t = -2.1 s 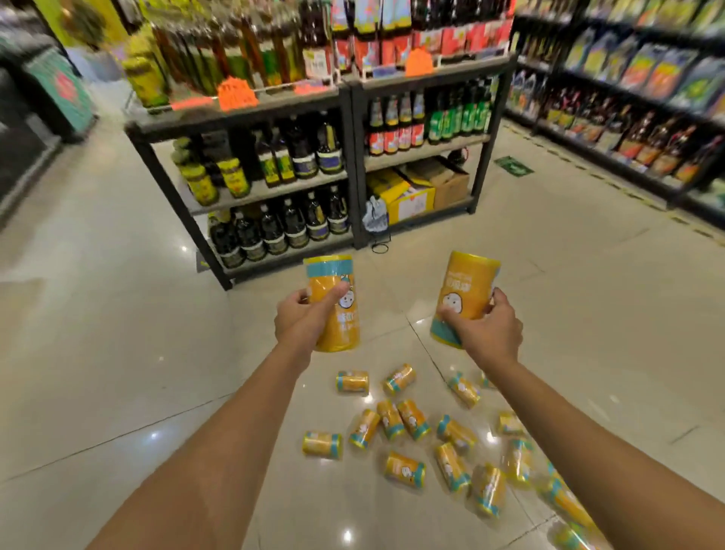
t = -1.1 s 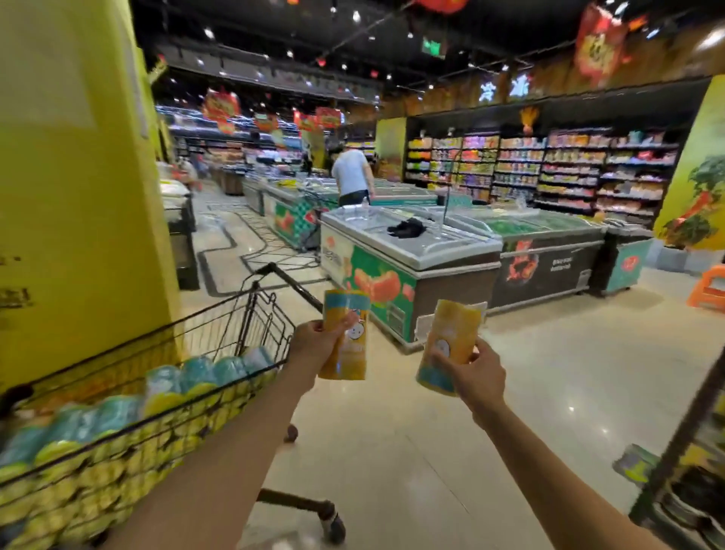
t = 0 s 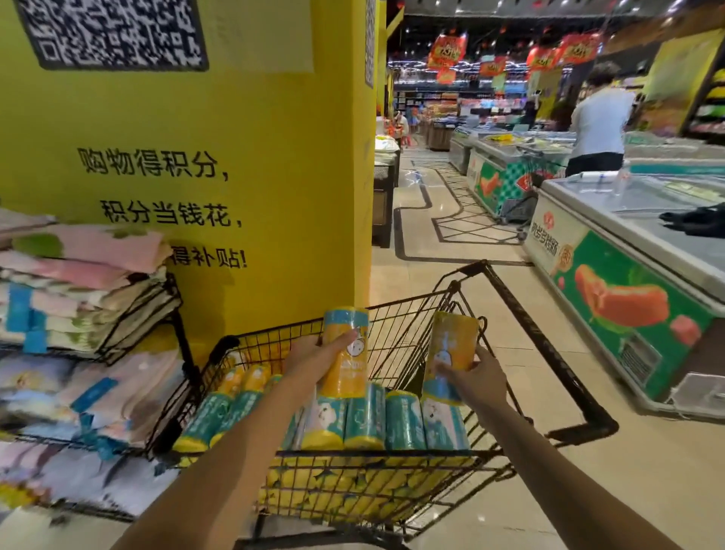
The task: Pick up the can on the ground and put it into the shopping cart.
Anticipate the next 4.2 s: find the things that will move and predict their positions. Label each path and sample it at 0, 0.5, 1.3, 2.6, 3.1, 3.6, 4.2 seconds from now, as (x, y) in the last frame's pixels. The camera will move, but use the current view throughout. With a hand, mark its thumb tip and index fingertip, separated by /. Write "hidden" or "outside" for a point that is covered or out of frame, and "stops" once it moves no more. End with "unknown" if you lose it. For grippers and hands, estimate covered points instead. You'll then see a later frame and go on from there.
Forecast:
orange can with teal band: (344, 353) (372, 318) (379, 382) (382, 383) (382, 368) (382, 368) hidden
orange can with teal band: (450, 357) (411, 337) (404, 396) (408, 397) (406, 384) hidden hidden
left hand: (357, 326)/(345, 345) (379, 325)/(370, 336) (384, 381)/(373, 396) (383, 386)/(373, 388) (378, 359)/(373, 350) (435, 366)/(451, 341) outside
right hand: (429, 360)/(448, 349) (399, 345)/(412, 341) (393, 396)/(407, 398) (398, 392)/(415, 404) (399, 360)/(415, 361) (447, 355)/(478, 356) outside

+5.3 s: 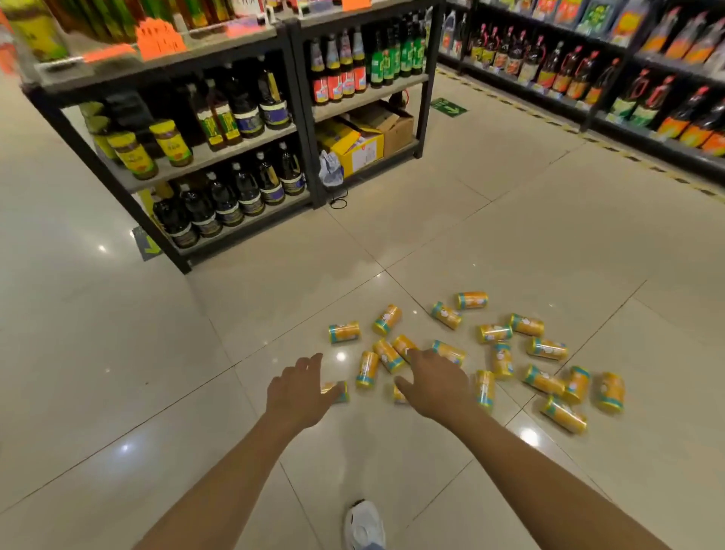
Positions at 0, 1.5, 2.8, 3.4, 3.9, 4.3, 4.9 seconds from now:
orange can with teal band: (334, 392) (333, 388) (262, 265) outside hidden hidden hidden
orange can with teal band: (367, 369) (367, 367) (339, 235) (133, 96) outside hidden hidden
left hand: (345, 376)/(320, 346) (341, 392)/(330, 385) (265, 255)/(258, 276) outside unknown
right hand: (395, 368)/(408, 353) (354, 371)/(368, 372) (330, 251)/(343, 238) (114, 114)/(135, 89) outside unknown

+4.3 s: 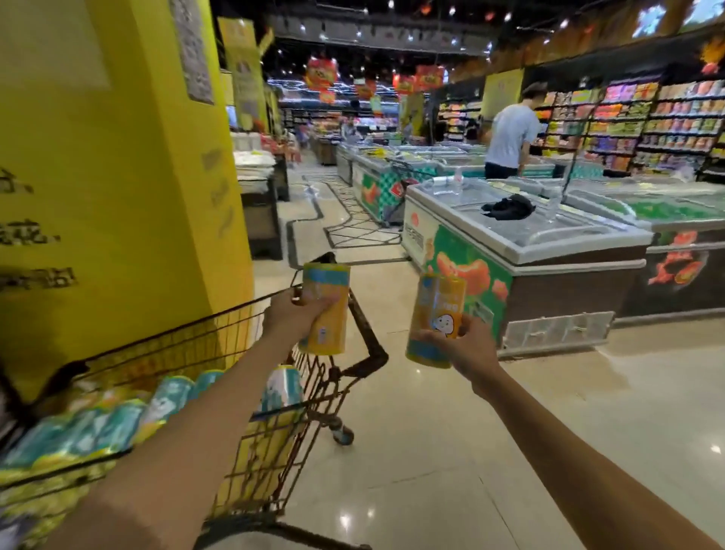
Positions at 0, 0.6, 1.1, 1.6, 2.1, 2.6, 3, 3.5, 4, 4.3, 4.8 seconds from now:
orange can with teal band: (324, 308) (127, 325) (73, 313) (151, 325) (171, 363) (171, 364) (174, 367) (171, 358) (171, 358) hidden hidden
orange can with teal band: (436, 320) (245, 315) (203, 323) (217, 355) (214, 381) (215, 381) (213, 380) (213, 380) hidden hidden hidden
left hand: (330, 288)/(312, 296) (153, 325)/(138, 335) (120, 322)/(108, 331) (182, 345)/(172, 353) (192, 376)/(188, 392) (193, 386)/(188, 390) (193, 386)/(190, 395) (181, 373)/(169, 372) (208, 347)/(219, 329) (245, 359)/(272, 330) outside
right hand: (408, 330)/(426, 316) (227, 327)/(242, 319) (187, 333)/(206, 328) (208, 366)/(218, 360) (203, 386)/(218, 386) (204, 384)/(226, 381) (206, 384)/(220, 382) (211, 373)/(227, 373) (227, 345)/(259, 337) (252, 358)/(291, 343) outside

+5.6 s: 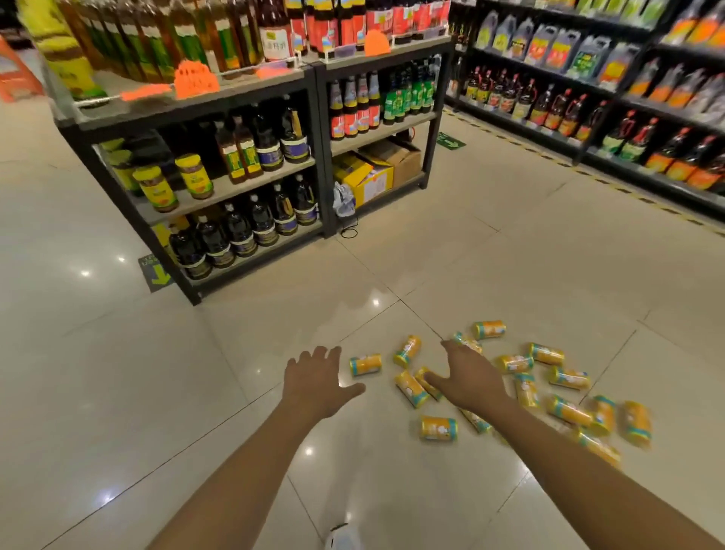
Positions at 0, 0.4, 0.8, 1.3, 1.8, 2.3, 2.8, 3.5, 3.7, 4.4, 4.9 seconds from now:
orange can with teal band: (366, 364) (366, 364) (366, 364) (370, 356) (367, 355) (355, 315) (312, 212) (212, 95) (157, 131) hidden hidden
orange can with teal band: (408, 349) (408, 349) (408, 349) (408, 344) (411, 350) (406, 308) (380, 214) (314, 83) (260, 92) hidden hidden
left hand: (365, 372)/(338, 336) (377, 314)/(358, 298) (379, 313)/(366, 302) (373, 365)/(365, 352) (368, 364)/(360, 352) (365, 317)/(350, 313) (323, 213)/(299, 217) (225, 90)/(176, 98) (166, 122)/(103, 143) unknown
right hand: (422, 365)/(441, 339) (415, 322)/(434, 317) (407, 314)/(423, 314) (393, 346)/(412, 346) (400, 350)/(416, 350) (395, 311)/(413, 303) (367, 214)/(389, 199) (303, 101)/(321, 71) (249, 117)/(262, 81) unknown

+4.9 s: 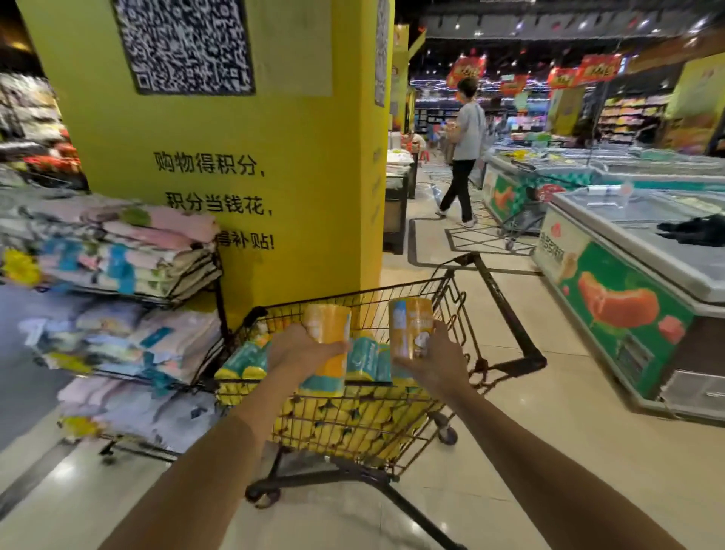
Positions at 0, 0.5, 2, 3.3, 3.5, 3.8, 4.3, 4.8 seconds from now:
orange can with teal band: (324, 349) (292, 277) (291, 324) (291, 297) (291, 297) hidden hidden hidden
orange can with teal band: (411, 340) (360, 268) (311, 328) (308, 301) (308, 301) hidden hidden hidden
left hand: (351, 336)/(315, 339) (308, 285)/(287, 288) (306, 335)/(295, 338) (319, 301)/(314, 288) (345, 295)/(343, 278) (410, 309)/(420, 286) (472, 493)/(533, 462) unknown
right hand: (390, 355)/(420, 329) (351, 291)/(374, 278) (311, 339)/(331, 341) (329, 303)/(347, 293) (353, 297)/(372, 285) (421, 311)/(445, 299) (485, 547)/outside unknown

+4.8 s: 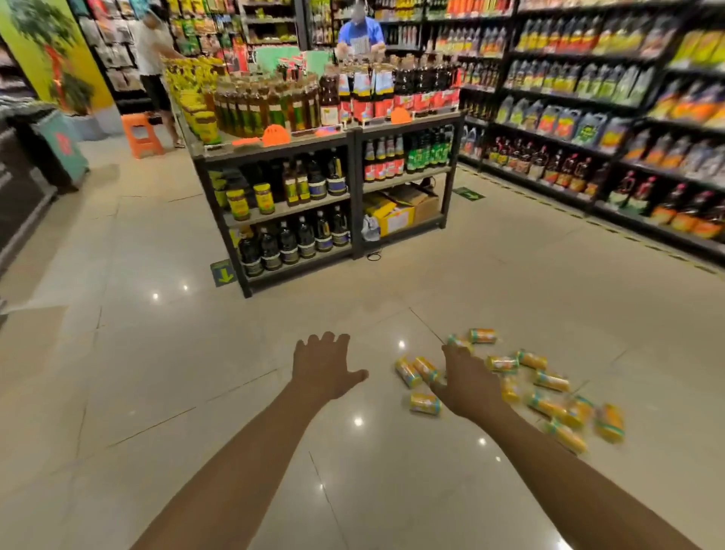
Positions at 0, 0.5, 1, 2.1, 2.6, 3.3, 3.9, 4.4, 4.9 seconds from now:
orange can with teal band: (425, 404) (425, 404) (425, 404) (431, 405) (421, 377) (401, 238) (346, 124) (215, 295) hidden
orange can with teal band: hidden (461, 391) (461, 391) (457, 394) (461, 370) (450, 230) (402, 112) (288, 166) outside
left hand: (372, 366)/(347, 329) (460, 332)/(443, 315) (449, 350)/(437, 340) (433, 411)/(428, 400) (431, 376)/(417, 374) (409, 227)/(391, 232) (372, 100)/(328, 122) (241, 216)/(183, 284) unknown
right hand: (427, 374)/(442, 346) (512, 340)/(523, 329) (475, 351)/(484, 348) (453, 398)/(463, 391) (453, 373)/(467, 367) (438, 229)/(453, 225) (387, 110)/(390, 106) (283, 165)/(262, 145) outside

